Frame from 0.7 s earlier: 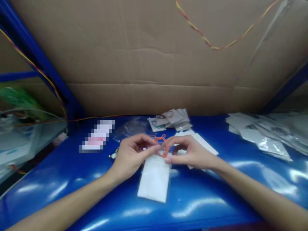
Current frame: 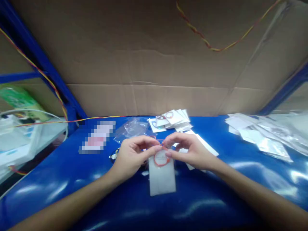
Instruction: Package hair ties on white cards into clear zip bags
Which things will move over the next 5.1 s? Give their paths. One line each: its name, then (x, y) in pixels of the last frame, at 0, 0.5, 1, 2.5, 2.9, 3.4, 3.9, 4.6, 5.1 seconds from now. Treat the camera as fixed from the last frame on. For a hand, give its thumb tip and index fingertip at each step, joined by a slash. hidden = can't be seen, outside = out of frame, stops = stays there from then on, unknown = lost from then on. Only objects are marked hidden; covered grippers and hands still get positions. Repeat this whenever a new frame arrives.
red hair tie: (162, 157) (165, 173) (168, 164) (163, 159) (161, 159) (164, 160) (161, 151) (182, 111) (181, 115)
clear bag with white card: (162, 172) (163, 171) (166, 161) (161, 158) (159, 157) (163, 159) (157, 151) (182, 112) (184, 114)
left hand: (162, 147)/(159, 145) (161, 146)/(158, 145) (158, 141)/(145, 134) (157, 141)/(157, 141) (156, 140)/(155, 144) (159, 143)/(155, 142) (155, 138)/(155, 138) (129, 121)/(123, 115) (132, 126)/(130, 122)
right hand: (166, 154)/(163, 148) (164, 154)/(162, 150) (170, 141)/(178, 131) (168, 143)/(167, 145) (168, 142)/(169, 147) (168, 140)/(170, 144) (164, 147)/(162, 151) (188, 116)/(186, 112) (187, 121)/(184, 117)

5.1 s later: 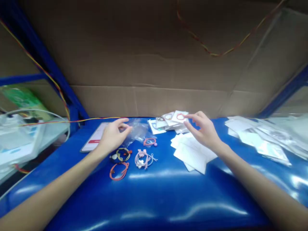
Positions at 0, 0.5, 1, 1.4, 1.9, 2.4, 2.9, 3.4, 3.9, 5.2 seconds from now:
clear zip bag: (136, 131) (141, 132) (147, 141) (160, 169) (161, 173) (161, 163) (161, 177) (160, 175) (158, 172) (155, 160)
white card: (191, 158) (191, 158) (194, 146) (196, 134) (171, 130) (173, 128) (170, 131) (167, 137) (168, 134) (155, 158)
left hand: (133, 127)/(131, 123) (133, 119)/(131, 120) (141, 124)/(140, 123) (161, 140)/(160, 145) (163, 146)/(163, 147) (159, 141)/(164, 142) (166, 152)/(168, 149) (165, 150)/(167, 149) (164, 149)/(166, 142) (162, 143)/(160, 139)
right hand: (186, 123)/(183, 119) (185, 163)/(182, 144) unknown

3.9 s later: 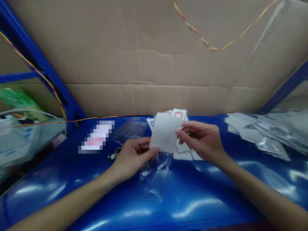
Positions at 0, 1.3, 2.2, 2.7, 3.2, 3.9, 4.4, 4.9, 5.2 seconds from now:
clear zip bag: (156, 173) (152, 160) (149, 172) (151, 174) (146, 144) (148, 151) (153, 160) (157, 168) (157, 174)
white card: (166, 133) (153, 159) (149, 172) (151, 174) (145, 145) (147, 152) (152, 161) (157, 169) (157, 174)
left hand: (162, 148)/(164, 141) (160, 142)/(158, 138) (157, 141)/(158, 141) (157, 150)/(165, 141) (142, 131)/(140, 124) (144, 136)/(141, 130) (152, 139)/(145, 136) (158, 149)/(148, 143) (159, 152)/(158, 145)
right hand: (177, 133)/(178, 130) (168, 149)/(163, 142) (160, 159)/(158, 152) (165, 157)/(164, 154) (163, 153)/(158, 147) (161, 158)/(153, 151) (162, 155)/(158, 156) (165, 153)/(161, 155) (166, 145)/(164, 146)

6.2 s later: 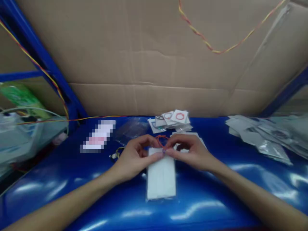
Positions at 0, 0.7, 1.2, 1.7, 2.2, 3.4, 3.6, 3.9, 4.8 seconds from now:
clear zip bag: (161, 174) (153, 175) (159, 172) (163, 168) (161, 175) (156, 176) (156, 178) (158, 178) (165, 162)
white card: (161, 174) (153, 176) (159, 173) (163, 170) (161, 177) (156, 177) (156, 179) (158, 179) (165, 163)
red hair tie with purple bead: (163, 143) (163, 157) (167, 156) (167, 153) (163, 162) (157, 164) (157, 167) (158, 168) (163, 157)
left hand: (164, 155)/(159, 149) (162, 147)/(156, 147) (164, 148)/(163, 149) (163, 147)/(157, 145) (162, 147)/(156, 149) (161, 145)/(155, 146) (162, 146)/(156, 148) (162, 146)/(156, 148) (161, 144)/(154, 137)
right hand: (166, 152)/(165, 150) (164, 167)/(162, 168) (165, 162)/(165, 147) (166, 153)/(165, 148) (165, 166)/(163, 163) (165, 169)/(164, 159) (163, 180)/(159, 168) (164, 167)/(163, 165) (169, 143)/(175, 138)

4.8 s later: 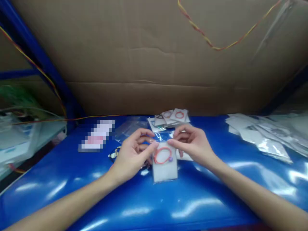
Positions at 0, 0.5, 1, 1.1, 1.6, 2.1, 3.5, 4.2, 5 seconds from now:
clear zip bag: (165, 161) (163, 162) (162, 156) (162, 156) (162, 158) (163, 159) (156, 135) (180, 114) (178, 113)
white card: (165, 162) (163, 164) (162, 158) (162, 157) (162, 159) (163, 159) (156, 135) (180, 114) (178, 113)
red hair tie with purple bead: (163, 156) (161, 154) (161, 152) (161, 152) (161, 153) (161, 152) (153, 130) (178, 110) (176, 110)
left hand: (161, 143)/(153, 136) (157, 142)/(157, 138) (157, 140)/(159, 135) (158, 141)/(159, 136) (160, 143)/(159, 144) (161, 143)/(159, 143) (145, 128)/(145, 125) (153, 139)/(153, 133) (160, 159)/(159, 139)
right hand: (169, 142)/(175, 137) (168, 144)/(166, 135) (168, 145)/(168, 142) (168, 145)/(169, 142) (167, 145)/(170, 145) (168, 144)/(173, 144) (170, 141)/(167, 141) (186, 119)/(183, 116) (163, 163)/(157, 139)

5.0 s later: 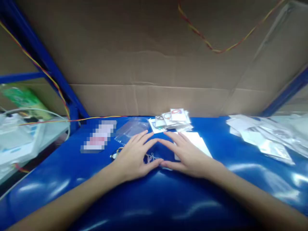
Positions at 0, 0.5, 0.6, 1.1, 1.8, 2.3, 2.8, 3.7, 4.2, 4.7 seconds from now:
clear zip bag: (132, 130) (132, 130) (132, 130) (132, 130) (138, 128) (138, 128) (138, 131) (145, 129) (175, 151) (173, 143)
left hand: (161, 160)/(160, 140) (162, 166)/(162, 143) (162, 167)/(162, 144) (137, 129)/(133, 125) (127, 128)/(126, 125) (129, 128)/(133, 127) (133, 132)/(134, 124) (136, 134)/(144, 126) (165, 169)/(167, 156) (160, 148)/(167, 140)
right hand: (163, 164)/(158, 140) (164, 173)/(161, 143) (164, 174)/(161, 143) (170, 151)/(169, 138) (170, 153)/(169, 141) (168, 155)/(165, 141) (166, 158)/(163, 142) (166, 159)/(158, 137) (175, 142)/(166, 136) (174, 144)/(168, 126)

